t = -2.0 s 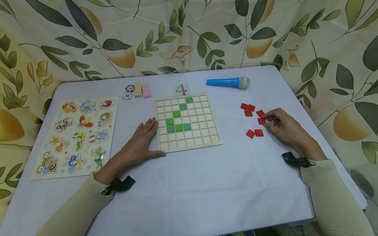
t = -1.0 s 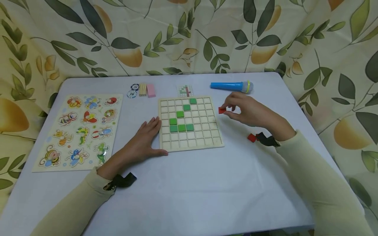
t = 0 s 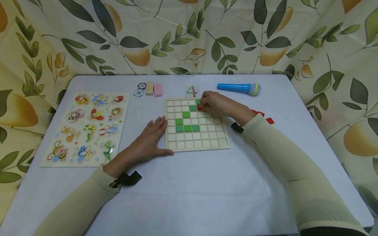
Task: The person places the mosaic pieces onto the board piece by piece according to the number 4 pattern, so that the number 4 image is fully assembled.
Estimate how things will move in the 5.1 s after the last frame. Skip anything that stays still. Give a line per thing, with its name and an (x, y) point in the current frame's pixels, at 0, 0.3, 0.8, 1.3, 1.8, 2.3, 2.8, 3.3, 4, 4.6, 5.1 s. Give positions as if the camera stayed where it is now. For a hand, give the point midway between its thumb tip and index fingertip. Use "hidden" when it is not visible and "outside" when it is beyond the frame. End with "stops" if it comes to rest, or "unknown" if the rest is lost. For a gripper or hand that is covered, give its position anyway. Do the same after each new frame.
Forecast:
red square mosaic tile: (267, 140) (267, 140) (267, 140) (267, 140) (267, 141) (271, 132) (223, 117) (202, 114) stops
right hand: (208, 111) (229, 111) (283, 135) (277, 141) (277, 142) (277, 134) (233, 121) (210, 119) (210, 117) (256, 125) (262, 141)

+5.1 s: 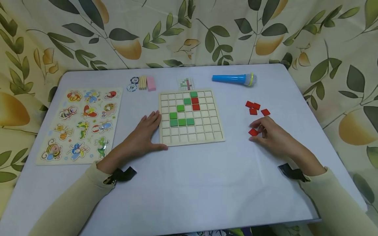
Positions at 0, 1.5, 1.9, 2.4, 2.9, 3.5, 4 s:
red square mosaic tile: (253, 132) (233, 120) (200, 116) (196, 115) stops
right hand: (258, 133) (242, 123) (209, 121) (205, 120) (248, 102) (275, 109) (273, 113)

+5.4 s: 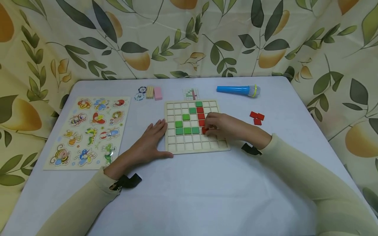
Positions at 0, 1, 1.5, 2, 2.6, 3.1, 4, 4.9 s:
red square mosaic tile: (260, 117) (260, 117) (260, 117) (260, 117) (260, 117) (262, 115) (204, 137) (205, 137)
right hand: (212, 134) (210, 135) (217, 129) (282, 103) (269, 116) (268, 116) (215, 142) (272, 114)

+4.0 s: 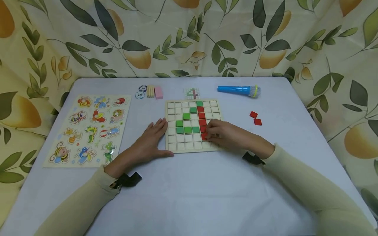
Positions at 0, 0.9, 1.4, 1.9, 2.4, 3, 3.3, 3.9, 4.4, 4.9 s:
red square mosaic tile: (258, 122) (258, 122) (257, 122) (257, 123) (219, 141) (206, 144) stops
right hand: (215, 142) (272, 114) (266, 123) (265, 124) (229, 144) (216, 150) (216, 150) (270, 105) (262, 115) unknown

